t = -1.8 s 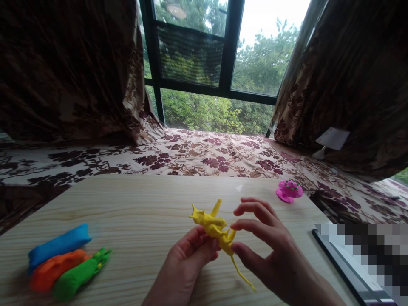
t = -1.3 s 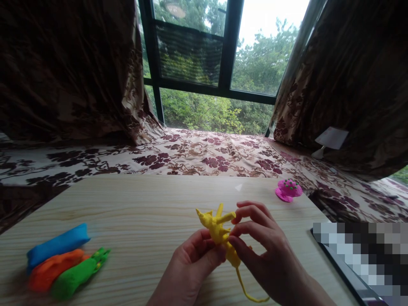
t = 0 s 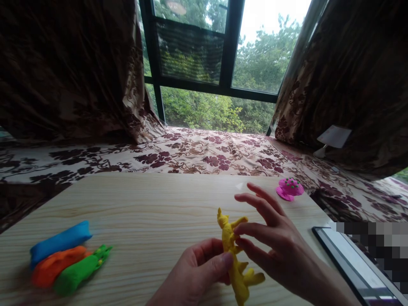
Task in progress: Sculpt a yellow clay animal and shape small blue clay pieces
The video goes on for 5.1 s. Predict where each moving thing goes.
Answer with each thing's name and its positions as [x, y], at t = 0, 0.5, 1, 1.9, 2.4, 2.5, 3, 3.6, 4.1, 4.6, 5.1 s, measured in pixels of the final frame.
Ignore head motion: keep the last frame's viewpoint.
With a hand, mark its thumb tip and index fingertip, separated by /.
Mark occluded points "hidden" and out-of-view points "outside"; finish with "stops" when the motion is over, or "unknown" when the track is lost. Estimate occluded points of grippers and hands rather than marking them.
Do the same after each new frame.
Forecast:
yellow clay animal: [232, 255] [232, 256] [227, 250] [229, 253] [229, 253] [229, 253] [226, 251] [220, 233] [224, 236] [195, 195] [197, 199]
left hand: [234, 251]/[242, 246] [234, 252]/[243, 246] [225, 243]/[236, 238] [230, 248]/[242, 246] [231, 248]/[241, 251] [231, 247]/[240, 251] [227, 246]/[237, 244] [219, 234]/[227, 224] [227, 239]/[233, 232] [194, 200]/[192, 196] [196, 202]/[191, 200]
right hand: [246, 237]/[237, 239] [246, 238]/[238, 244] [255, 227]/[248, 226] [246, 237]/[237, 238] [244, 239]/[234, 238] [244, 240]/[236, 241] [248, 236]/[237, 228] [244, 243]/[228, 239] [236, 240]/[229, 239] [247, 229]/[236, 227] [243, 234]/[235, 236]

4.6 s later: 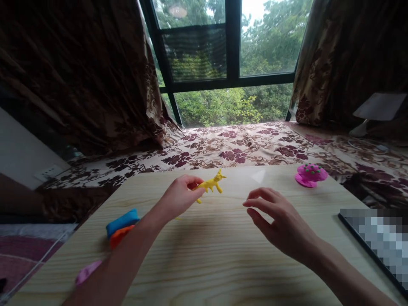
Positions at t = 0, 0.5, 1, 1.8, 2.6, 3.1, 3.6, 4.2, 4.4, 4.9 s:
yellow clay animal: [208, 184] [210, 188] [206, 191] [227, 188] [242, 182] [231, 192] [229, 195] [229, 196] [227, 197] [228, 199]
left hand: [207, 188]/[206, 185] [209, 190]/[206, 189] [204, 180]/[205, 182] [228, 187]/[230, 185] [227, 202]/[229, 201] [229, 206]/[227, 199] [226, 204]/[223, 198] [224, 205]/[224, 200] stops
right hand: [253, 211]/[244, 208] [252, 215]/[244, 217] [251, 216]/[243, 219] [249, 213]/[251, 196] [257, 191]/[247, 189] [243, 200]/[239, 197] [240, 204]/[234, 200] [240, 205]/[236, 202] [239, 207]/[236, 205] [239, 211]/[236, 205]

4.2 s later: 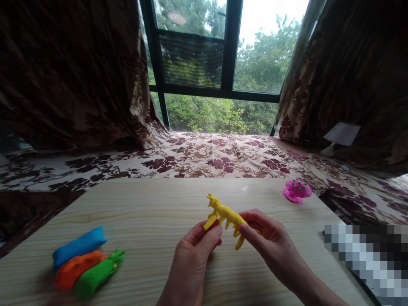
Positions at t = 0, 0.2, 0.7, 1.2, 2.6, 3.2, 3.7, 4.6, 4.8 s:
yellow clay animal: [228, 214] [226, 216] [226, 219] [238, 232] [245, 232] [242, 238] [244, 233] [228, 236] [228, 236]
left hand: [222, 226]/[221, 219] [222, 225]/[222, 220] [220, 224]/[221, 221] [237, 233]/[235, 230] [223, 227]/[220, 219] [233, 237]/[235, 238] [215, 224]/[220, 219] [211, 225]/[218, 234] [213, 224]/[218, 233]
right hand: [241, 227]/[235, 222] [240, 229]/[235, 225] [239, 233]/[236, 226] [244, 235]/[235, 230] [249, 223]/[236, 224] [245, 229]/[231, 236] [250, 226]/[236, 220] [237, 242]/[226, 231] [236, 243]/[225, 230]

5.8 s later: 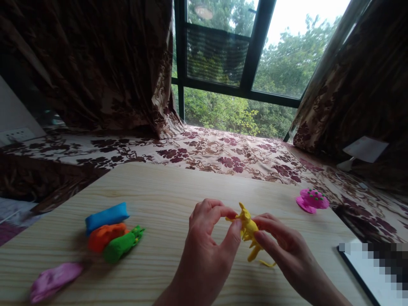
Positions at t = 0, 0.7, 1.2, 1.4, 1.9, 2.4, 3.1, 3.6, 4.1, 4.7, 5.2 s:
yellow clay animal: [251, 229] [249, 232] [256, 229] [253, 230] [259, 239] [255, 249] [256, 249] [249, 251] [261, 217] [254, 221] [255, 221]
left hand: [238, 220]/[238, 218] [238, 224]/[238, 227] [232, 220]/[237, 215] [235, 222]/[241, 219] [232, 210]/[237, 204] [241, 218]/[245, 213] [232, 208]/[236, 214] [230, 212]/[232, 217] [236, 218]/[240, 211] [239, 216]/[243, 222] [230, 211]/[234, 208]
right hand: [258, 233]/[249, 230] [254, 236]/[243, 228] [261, 229]/[248, 222] [259, 233]/[247, 222] [266, 234]/[251, 224] [261, 242]/[244, 237] [260, 240]/[243, 234] [254, 246]/[240, 243] [269, 229]/[265, 214] [262, 236]/[256, 219] [264, 234]/[256, 222]

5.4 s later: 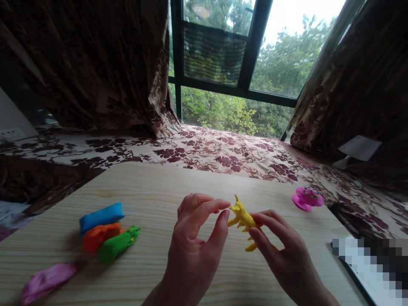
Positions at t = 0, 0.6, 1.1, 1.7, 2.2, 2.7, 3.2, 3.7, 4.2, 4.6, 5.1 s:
yellow clay animal: [247, 219] [247, 220] [245, 223] [245, 224] [239, 232] [239, 233] [240, 233] [245, 223] [242, 227] [243, 227] [238, 233]
left hand: [225, 216]/[231, 206] [224, 217]/[233, 209] [214, 214]/[235, 196] [219, 214]/[233, 202] [223, 213]/[225, 215] [223, 215]/[225, 221] [222, 212]/[229, 212] [222, 214]/[224, 215] [229, 217]/[232, 220] [213, 203]/[219, 204] [220, 214]/[228, 208]
right hand: [254, 233]/[248, 221] [255, 232]/[248, 220] [253, 237]/[246, 221] [253, 237]/[246, 224] [249, 244]/[242, 228] [249, 245]/[241, 228] [251, 244]/[243, 228] [254, 235]/[246, 224] [251, 238]/[242, 224] [252, 234]/[242, 229] [248, 239]/[238, 229]

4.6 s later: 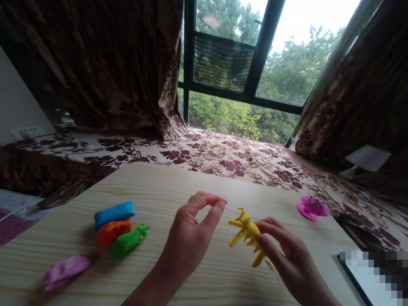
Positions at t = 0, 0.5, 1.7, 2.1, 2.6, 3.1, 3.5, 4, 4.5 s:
yellow clay animal: [252, 231] [248, 236] [240, 210] [231, 201] [249, 219] [253, 218] [255, 211] [248, 214] [247, 215]
left hand: [224, 206]/[229, 207] [231, 216]/[237, 211] [225, 203]/[228, 202] [214, 198]/[217, 197] [234, 211]/[237, 208] [227, 206]/[237, 205] [232, 214]/[237, 215] [245, 221]/[247, 213] [243, 220]/[246, 214]
right hand: [260, 238]/[251, 233] [257, 243]/[246, 233] [291, 216]/[281, 209] [283, 227]/[285, 200] [278, 234]/[267, 219] [272, 230]/[264, 222] [272, 224]/[264, 216] [262, 228]/[256, 223] [262, 229]/[255, 224]

